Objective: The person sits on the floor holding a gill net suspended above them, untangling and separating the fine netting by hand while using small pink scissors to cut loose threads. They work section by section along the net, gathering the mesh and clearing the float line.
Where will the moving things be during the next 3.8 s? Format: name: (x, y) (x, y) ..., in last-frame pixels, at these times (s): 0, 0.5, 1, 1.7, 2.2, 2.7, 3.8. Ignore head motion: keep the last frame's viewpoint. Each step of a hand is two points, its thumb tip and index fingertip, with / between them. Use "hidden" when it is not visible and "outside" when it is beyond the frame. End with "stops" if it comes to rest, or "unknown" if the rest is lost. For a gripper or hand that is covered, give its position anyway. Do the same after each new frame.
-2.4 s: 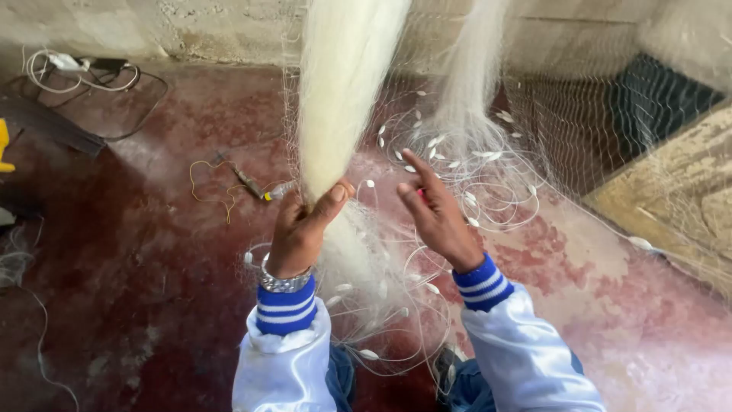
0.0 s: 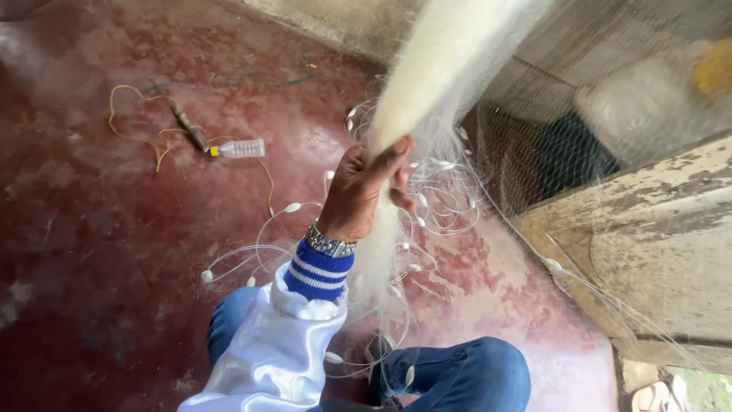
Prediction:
white gill net with floats: (395, 120) (397, 111) (416, 135) (429, 146) (427, 151) (429, 154) (428, 146)
small pink-handled scissors: hidden hidden hidden (491, 231) (488, 227) (482, 228) (479, 219)
left hand: (406, 145)/(414, 151) (395, 141)/(404, 148) (434, 170)/(414, 149) (443, 188)/(432, 163) (442, 189)/(432, 167) (443, 189)/(429, 165) (439, 184)/(429, 168)

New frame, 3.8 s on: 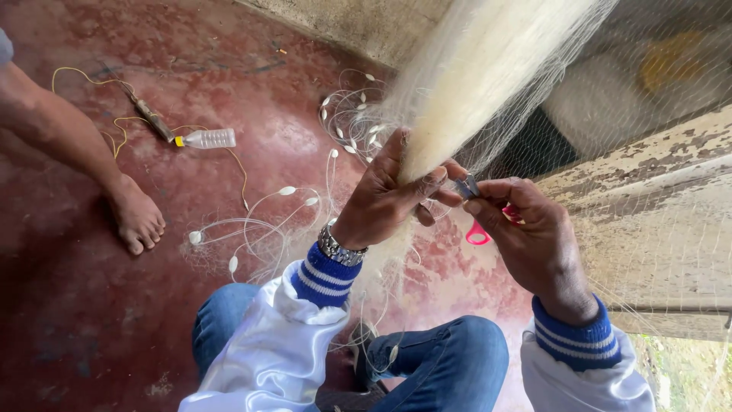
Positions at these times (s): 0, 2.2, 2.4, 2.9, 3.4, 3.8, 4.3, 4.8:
white gill net with floats: (432, 137) (404, 124) (420, 128) (442, 134) (466, 150) (468, 145) (453, 135) (449, 134)
pink netting needle: hidden hidden (475, 341) (516, 174) (555, 162) (589, 169) (607, 182) (594, 181)
left hand: (444, 175)/(432, 159) (416, 147)/(417, 150) (430, 155)/(429, 167) (453, 166)/(439, 154) (483, 189)/(470, 167) (485, 185)/(472, 190) (469, 170)/(462, 180) (464, 170)/(452, 175)

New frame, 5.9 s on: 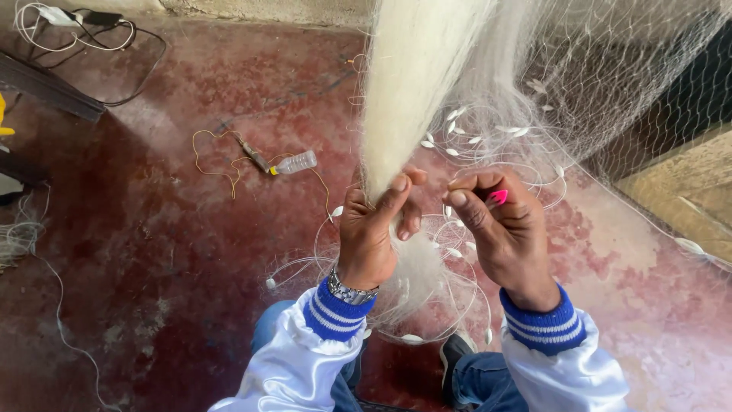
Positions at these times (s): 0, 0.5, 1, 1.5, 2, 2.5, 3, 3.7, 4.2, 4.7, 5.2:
white gill net with floats: (389, 147) (400, 155) (400, 155) (402, 156) (400, 160) (412, 161) (415, 158) (419, 159) (404, 156) (373, 129) (356, 126)
pink netting needle: (496, 198) (504, 216) (509, 211) (502, 208) (487, 201) (450, 204) (440, 221) (433, 201) (462, 195) (503, 182) (505, 191)
left hand: (405, 179)/(407, 179) (421, 202)/(408, 189) (424, 200)/(428, 198) (428, 201)/(425, 206) (426, 206)/(411, 191) (445, 213)/(432, 204) (435, 211)/(419, 172) (442, 213)/(438, 208) (419, 203)/(432, 206) (379, 172)/(401, 171) (362, 164)/(375, 149)
right hand: (457, 196)/(457, 189) (464, 201)/(467, 190) (466, 199)/(470, 190) (460, 198)/(464, 189) (489, 206)/(496, 196) (465, 228)/(465, 196) (445, 250)/(439, 226) (462, 215)/(440, 195) (484, 203)/(469, 189) (493, 188)/(494, 178) (505, 199)/(501, 188)

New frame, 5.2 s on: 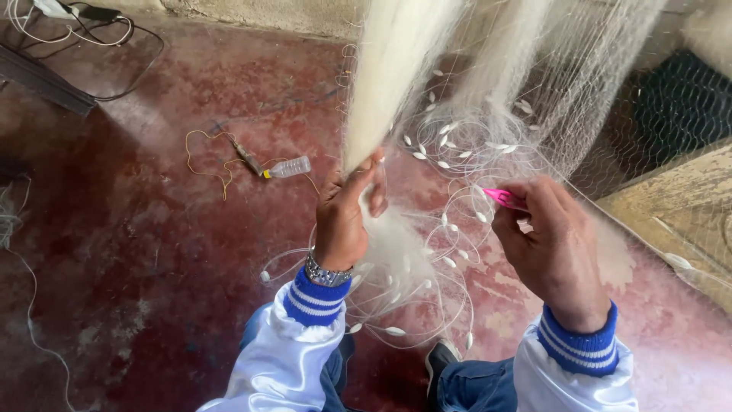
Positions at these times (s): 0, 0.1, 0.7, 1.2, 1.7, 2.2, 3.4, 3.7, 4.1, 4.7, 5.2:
white gill net with floats: (366, 132) (371, 131) (365, 121) (365, 124) (383, 136) (377, 133) (393, 141) (401, 148) (401, 154) (405, 160) (434, 167)
pink netting needle: (504, 199) (502, 199) (493, 197) (493, 203) (480, 207) (476, 199) (558, 233) (466, 208) (452, 195) (539, 167) (568, 185)
left hand: (370, 168)/(382, 155) (373, 172)/(379, 149) (363, 149)/(386, 173) (375, 151)/(390, 178) (397, 168)/(410, 170) (380, 164)/(393, 181) (403, 194)/(413, 184) (420, 202)/(429, 209) (428, 204)/(437, 190) (433, 205)/(437, 196) (460, 227)/(445, 198)
right hand: (504, 207)/(501, 196) (501, 208)/(499, 195) (492, 204)/(491, 193) (488, 210)/(487, 198) (477, 213)/(474, 200) (468, 205)/(468, 192) (583, 251)/(510, 238) (474, 222)/(473, 205) (464, 222)/(463, 205) (524, 207)/(514, 178) (545, 208)/(543, 186)

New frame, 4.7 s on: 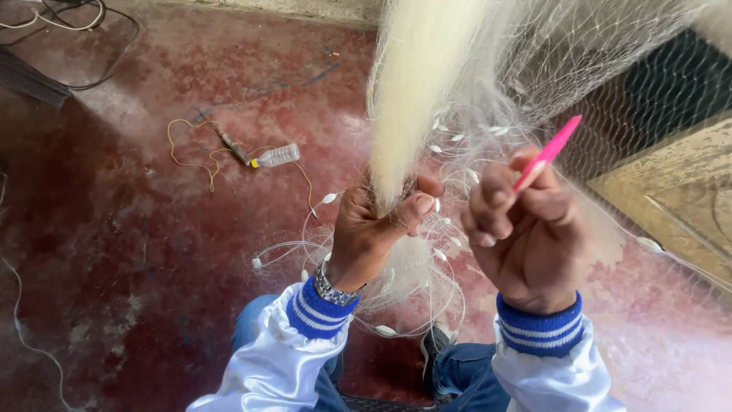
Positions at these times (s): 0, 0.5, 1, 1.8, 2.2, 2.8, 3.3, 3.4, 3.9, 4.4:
white gill net with floats: (397, 151) (428, 159) (412, 151) (396, 142) (405, 147) (410, 143) (395, 140) (393, 140) (394, 145) (397, 148)
pink netting needle: (542, 158) (573, 176) (579, 183) (709, 175) (475, 207) (493, 196) (505, 210) (497, 212) (497, 214) (497, 223)
left hand: (428, 200)/(431, 189) (457, 223)/(440, 191) (444, 205)/(440, 195) (425, 198)/(417, 194) (434, 200)/(424, 220) (421, 197)/(435, 208) (410, 189)/(421, 183) (413, 191)/(422, 187) (418, 197)/(425, 197) (424, 203)/(431, 199)
right hand: (525, 201)/(515, 170) (549, 202)/(546, 178) (554, 203)/(557, 179) (708, 181)/(707, 162) (449, 215)/(451, 195) (460, 204)/(452, 194) (469, 197)/(464, 187) (468, 201)/(462, 188) (475, 203)/(472, 193) (473, 204)/(474, 195)

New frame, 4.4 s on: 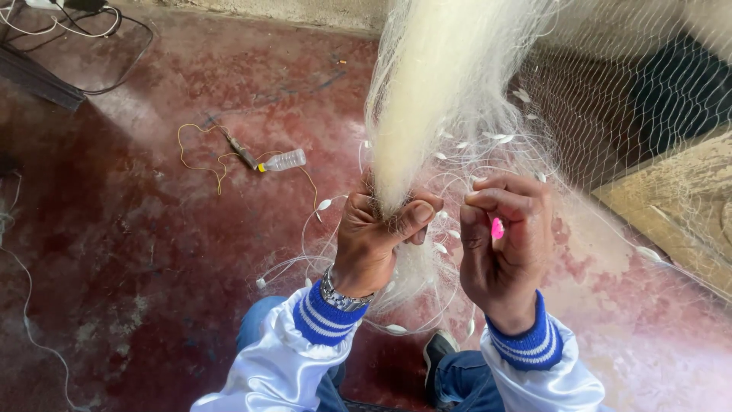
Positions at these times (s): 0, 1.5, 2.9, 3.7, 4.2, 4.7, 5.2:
pink netting needle: (498, 229) (453, 219) (689, 332) (468, 277) (503, 250) (528, 218) (485, 244)
left hand: (427, 208)/(434, 205) (443, 215)/(422, 198) (426, 206)/(405, 187) (418, 205)/(422, 197) (429, 209)/(419, 190) (427, 209)/(415, 193) (428, 206)/(413, 193)
right hand: (475, 210)/(475, 200) (464, 248)/(448, 220) (620, 312)/(593, 286) (459, 280)/(456, 263) (492, 248)/(478, 235) (503, 212)/(490, 207) (458, 246)/(446, 235)

